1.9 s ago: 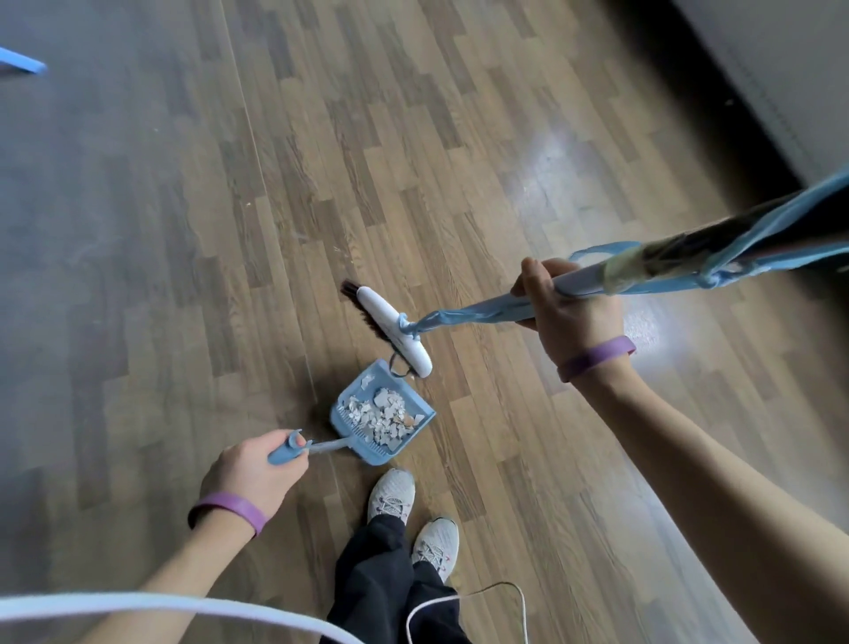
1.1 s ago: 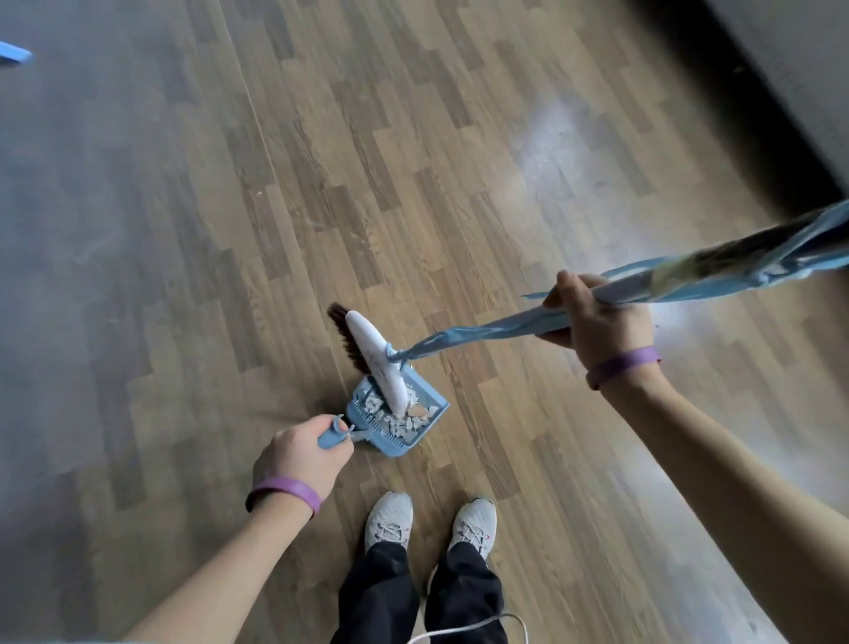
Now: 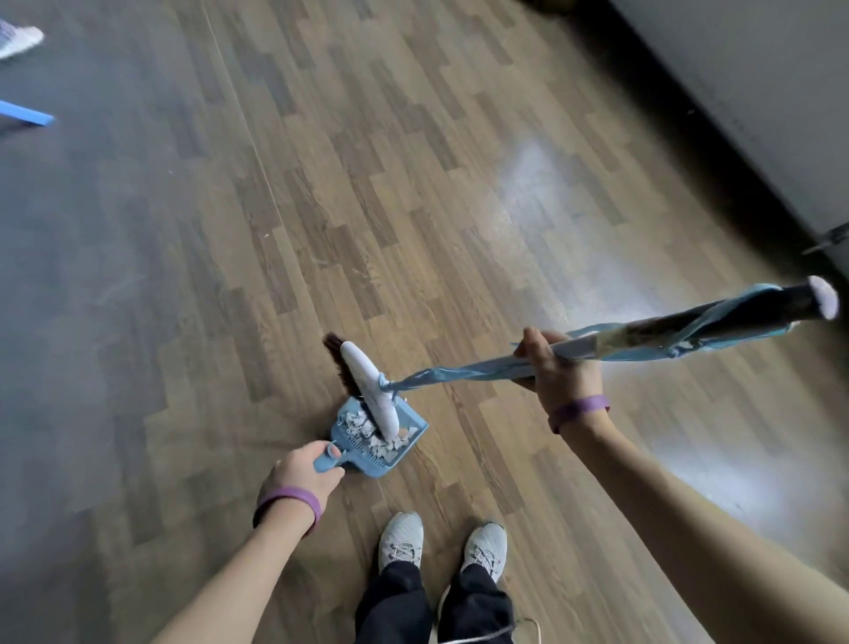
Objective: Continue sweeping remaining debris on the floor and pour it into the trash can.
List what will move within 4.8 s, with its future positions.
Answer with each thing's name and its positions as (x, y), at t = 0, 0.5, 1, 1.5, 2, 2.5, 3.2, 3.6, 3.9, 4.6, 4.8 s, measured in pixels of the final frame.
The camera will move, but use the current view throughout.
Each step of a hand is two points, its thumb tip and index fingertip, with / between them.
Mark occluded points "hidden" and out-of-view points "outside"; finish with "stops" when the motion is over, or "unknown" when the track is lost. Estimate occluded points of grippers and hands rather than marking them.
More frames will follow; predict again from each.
broom with white head and blue ribbon: (494, 369) (467, 356) (461, 391) (453, 379) (488, 371) (587, 375) outside outside outside outside outside
blue long-handled dustpan: (374, 436) (364, 435) (358, 448) (346, 454) (356, 449) (401, 436) (525, 433) (662, 412) (806, 390) outside outside
pile of white paper scraps: (374, 434) (374, 434) (374, 434) (334, 469) (335, 472) (425, 513) (725, 586) outside outside outside outside
left hand: (339, 460)/(339, 452) (330, 453)/(334, 454) (320, 472)/(325, 475) (300, 496)/(308, 492) (295, 516)/(303, 515) (337, 481)/(343, 480) (443, 432)/(447, 421) (590, 392)/(584, 385) (739, 361)/(724, 360) outside outside
right hand: (522, 332)/(516, 354) (481, 339)/(483, 361) (486, 358)/(481, 386) (476, 349)/(471, 378) (513, 349)/(510, 374) (640, 327)/(631, 373) outside outside outside outside outside

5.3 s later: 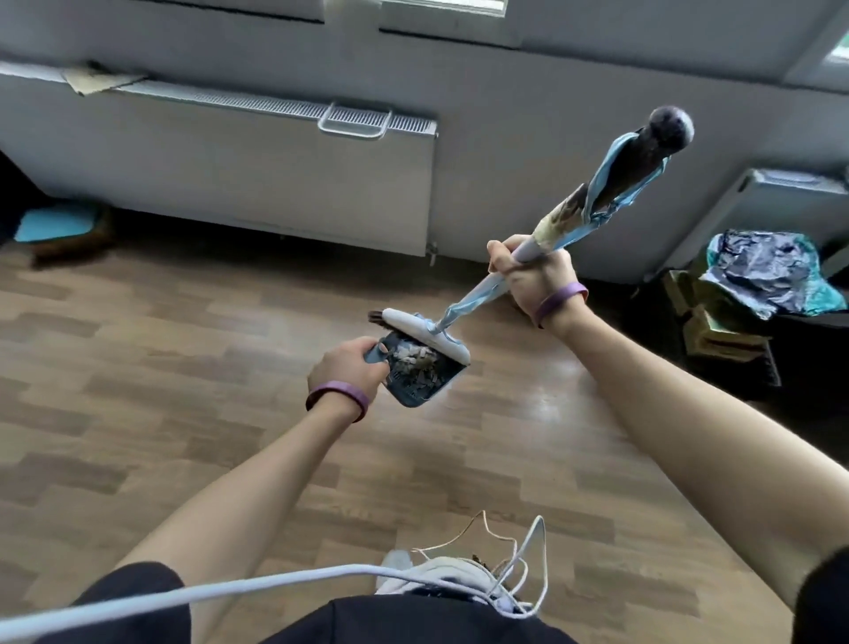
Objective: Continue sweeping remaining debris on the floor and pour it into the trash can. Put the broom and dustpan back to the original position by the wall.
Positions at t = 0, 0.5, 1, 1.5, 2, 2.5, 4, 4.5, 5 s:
broom with white head and blue ribbon: (488, 288) (588, 177) (646, 105) (657, 95) (666, 111) (692, 114) (705, 117) (700, 119) (713, 56)
blue long-handled dustpan: (415, 369) (506, 245) (562, 164) (571, 141) (580, 145) (596, 153) (600, 146) (600, 154) (616, 134)
pile of white paper scraps: (417, 364) (508, 244) (563, 166) (570, 141) (583, 140) (605, 149) (613, 169) hidden hidden
left hand: (382, 358)/(382, 353) (487, 229)/(483, 229) (544, 153)/(542, 152) (559, 132)/(560, 134) (576, 159)/(578, 163) (598, 185)/(598, 190) (600, 184)/(596, 190) (595, 184)/(596, 187) (604, 102)/(601, 101)
right hand: (492, 242)/(497, 272) (599, 139)/(598, 165) (661, 77)/(655, 95) (676, 73)/(668, 89) (683, 94)/(675, 109) (709, 96)/(699, 110) (727, 96)/(714, 112) (721, 99)/(709, 113) (718, 26)/(719, 40)

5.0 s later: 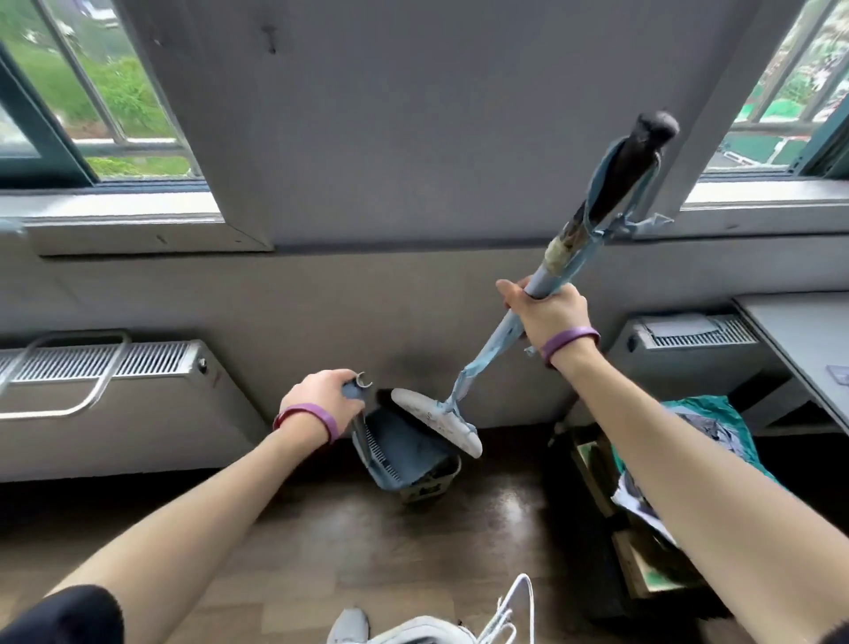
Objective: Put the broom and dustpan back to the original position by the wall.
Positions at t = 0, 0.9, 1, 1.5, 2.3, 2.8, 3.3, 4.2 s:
broom with white head and blue ribbon: (508, 332) (378, 210) (352, 219) (269, 267) (255, 220) (175, 159) (195, 186) (212, 203)
blue long-handled dustpan: (395, 449) (295, 413) (285, 400) (259, 330) (278, 272) (301, 236) stops
left hand: (361, 395)/(363, 385) (263, 255)/(260, 236) (258, 238)/(253, 217) (248, 173)/(244, 172) (273, 233)/(286, 223) (190, 173)/(184, 165) (199, 202)/(203, 193) (211, 221)/(221, 215)
right hand: (502, 280)/(508, 306) (322, 124)/(350, 165) (290, 147)/(319, 177) (226, 224)/(254, 235) (195, 134)/(232, 171) (253, 123)/(271, 115) (292, 128)/(280, 114) (307, 132)/(278, 126)

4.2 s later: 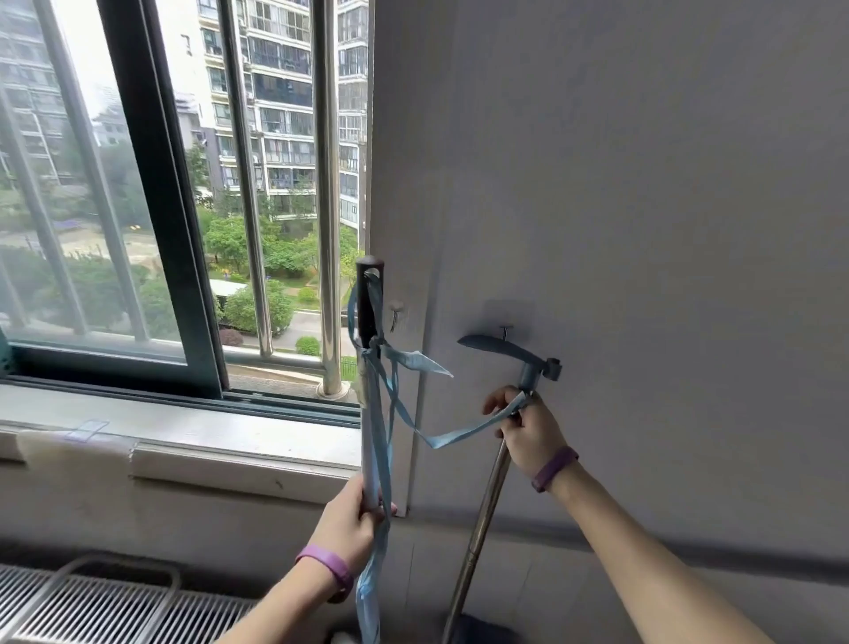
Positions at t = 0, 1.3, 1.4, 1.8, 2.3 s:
broom with white head and blue ribbon: (375, 485) (349, 489) (348, 485) (353, 489) (356, 492)
blue long-handled dustpan: (476, 542) (473, 518) stops
left hand: (371, 512)/(384, 504) (355, 519)/(361, 510) (358, 515)/(362, 508) (360, 520)/(362, 514) (361, 520)/(366, 509)
right hand: (508, 414)/(486, 414) (403, 315)/(410, 312) (407, 309)/(409, 309) (406, 333)/(405, 335) (402, 338)/(404, 344)

